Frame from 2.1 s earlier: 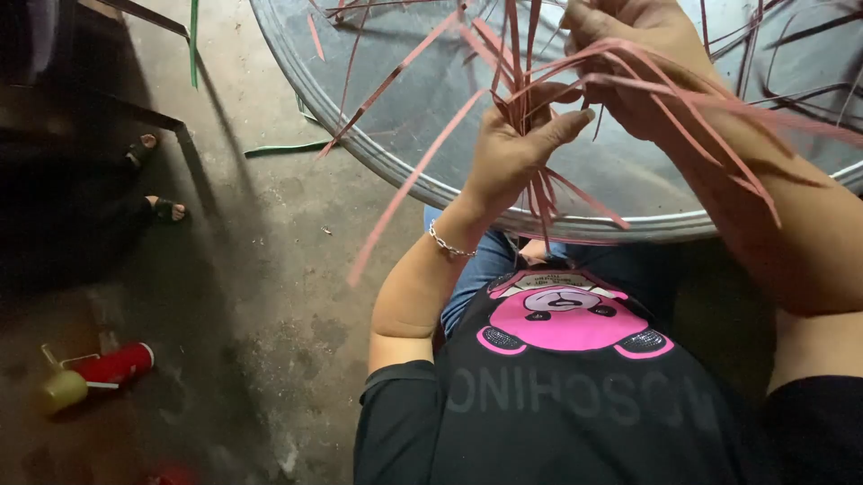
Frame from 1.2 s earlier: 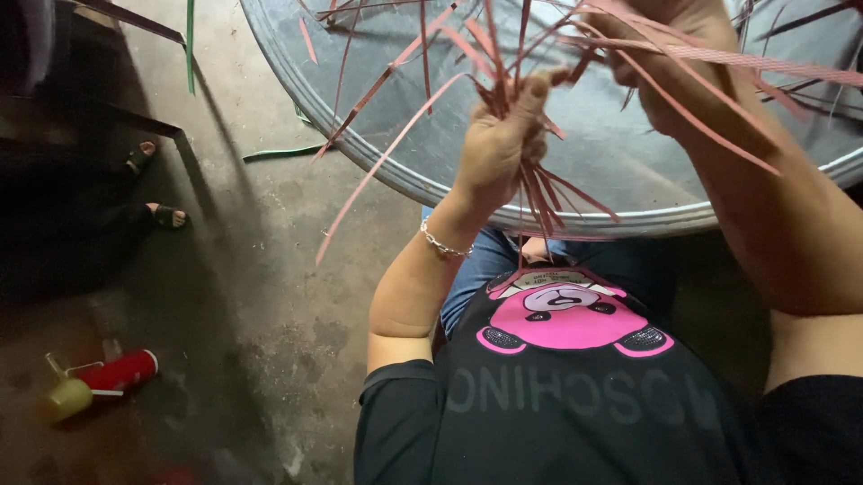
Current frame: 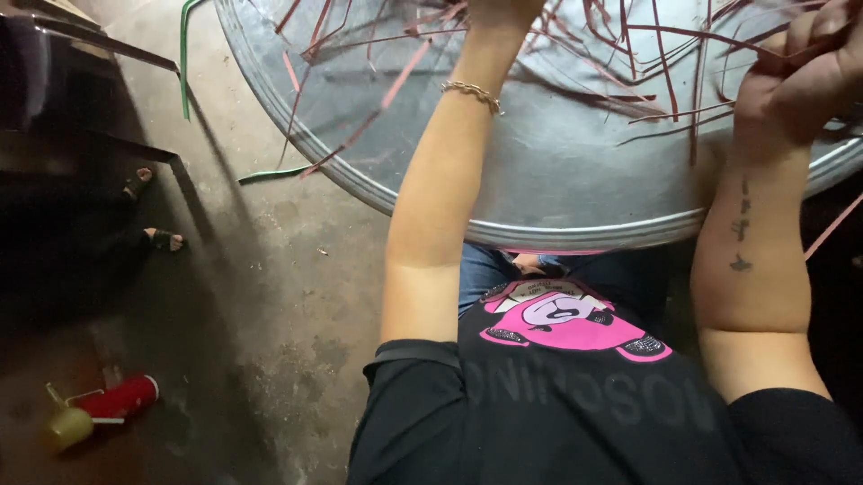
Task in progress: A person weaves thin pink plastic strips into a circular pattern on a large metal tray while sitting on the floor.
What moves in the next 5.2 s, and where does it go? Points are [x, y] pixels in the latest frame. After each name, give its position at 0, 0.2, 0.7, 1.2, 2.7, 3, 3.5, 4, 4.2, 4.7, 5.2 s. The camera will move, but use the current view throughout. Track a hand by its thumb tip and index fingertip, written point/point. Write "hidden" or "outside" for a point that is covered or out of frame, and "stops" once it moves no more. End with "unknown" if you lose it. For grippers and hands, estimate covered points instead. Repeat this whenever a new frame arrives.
bundle of pink plastic strips: [519, 16] [532, 6] [551, 13] [571, 43] stops
bent pink plastic strip: hidden hidden hidden hidden [500, 87] [449, 109] [451, 98] [431, 66] [425, 38] [437, 72] [423, 107]
thin pink plastic strip: hidden hidden hidden hidden [540, 98] [525, 111] [517, 104] [499, 112] [496, 106] [479, 108] [483, 120]
left hand: [393, 65]/[392, 72] [393, 82]/[391, 84] [489, 42]/[484, 33] [588, 33]/[592, 2] [486, 168]/[471, 146] [490, 170]/[472, 156] [478, 163]/[479, 163] [490, 175]/[488, 167] [479, 196]/[483, 158] [491, 199]/[495, 181] [494, 210]/[490, 161]
right hand: outside/[836, 31] outside/[848, 25] outside/[836, 19] outside/[826, 23] [533, 158]/[520, 143] [535, 155]/[524, 150] [515, 167]/[517, 165] [494, 155]/[496, 158] [482, 129]/[489, 129] [479, 136]/[478, 132] [498, 150]/[491, 141]

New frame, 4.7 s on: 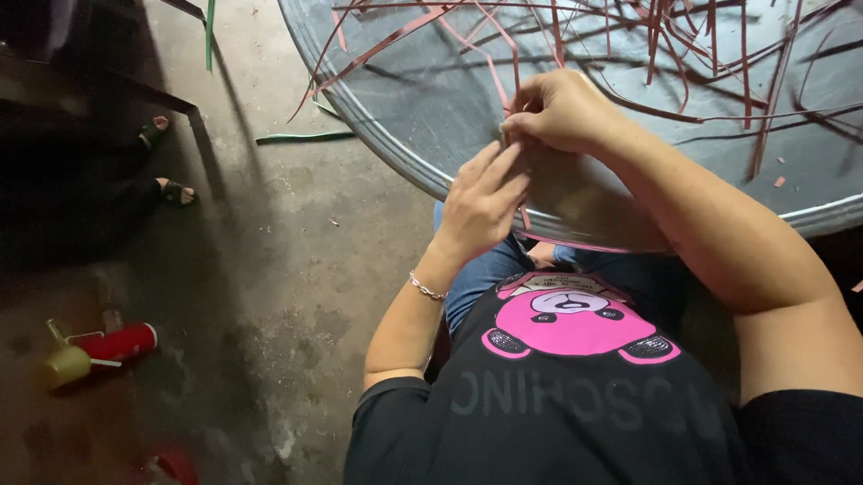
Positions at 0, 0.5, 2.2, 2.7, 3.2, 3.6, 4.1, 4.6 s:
bent pink plastic strip: [479, 51] [460, 88] stops
thin pink plastic strip: [518, 94] [522, 107] [524, 118] stops
thin pink plastic strip: hidden hidden [657, 18] [634, 66] [549, 91] [542, 120] [535, 124] [535, 137]
left hand: [521, 192]/[528, 173] [523, 204]/[525, 151] [539, 206]/[538, 166] [540, 207]/[539, 166] [546, 205]/[551, 163] [546, 207]/[559, 176] stops
right hand: [515, 124]/[514, 120] [533, 140]/[526, 130] [610, 6]/outside [629, 54]/[634, 45] [555, 150]/[556, 136] [548, 146]/[553, 142] [546, 143]/[555, 139] [658, 83]/[684, 64]

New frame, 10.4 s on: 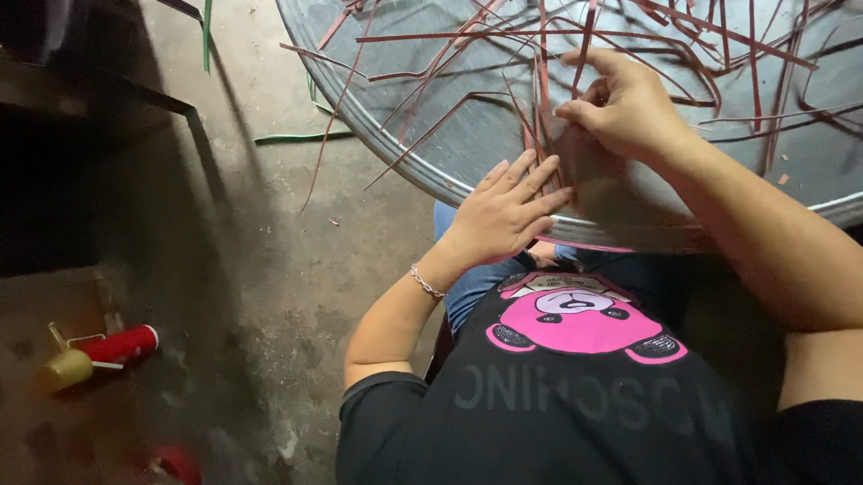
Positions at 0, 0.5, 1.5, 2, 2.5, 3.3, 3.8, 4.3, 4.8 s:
long pink plastic strip: [584, 54] [578, 62] [559, 66] [559, 66] [559, 66] [559, 66] [559, 66] hidden hidden
long pink plastic strip: hidden hidden hidden hidden [713, 81] [597, 78] [587, 77] [582, 77] [546, 82]
left hand: [550, 221]/[566, 186] [550, 221]/[571, 187] [558, 235]/[575, 190] stops
right hand: [568, 112]/[568, 61] [561, 115]/[571, 114] unknown

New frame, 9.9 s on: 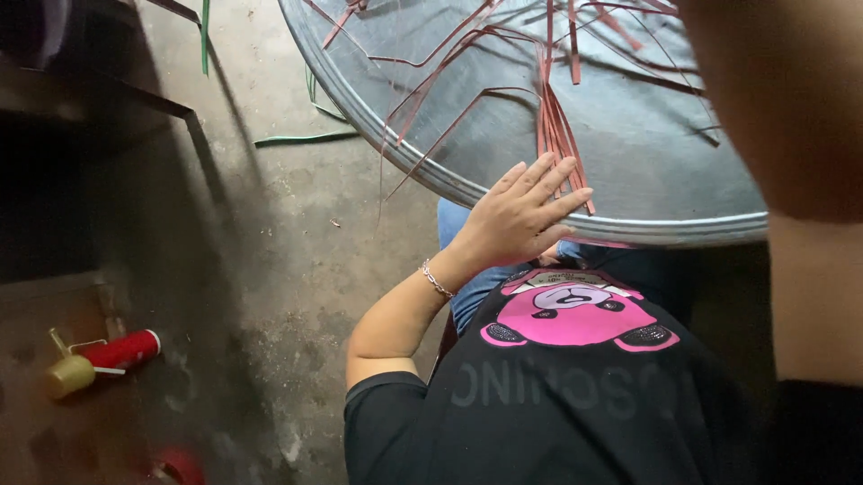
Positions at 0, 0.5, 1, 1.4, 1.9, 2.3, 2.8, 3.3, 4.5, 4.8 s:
straight pink plastic strip: hidden hidden hidden [662, 137] [661, 144] [655, 147] [661, 143] [651, 126] [648, 91] [647, 129]

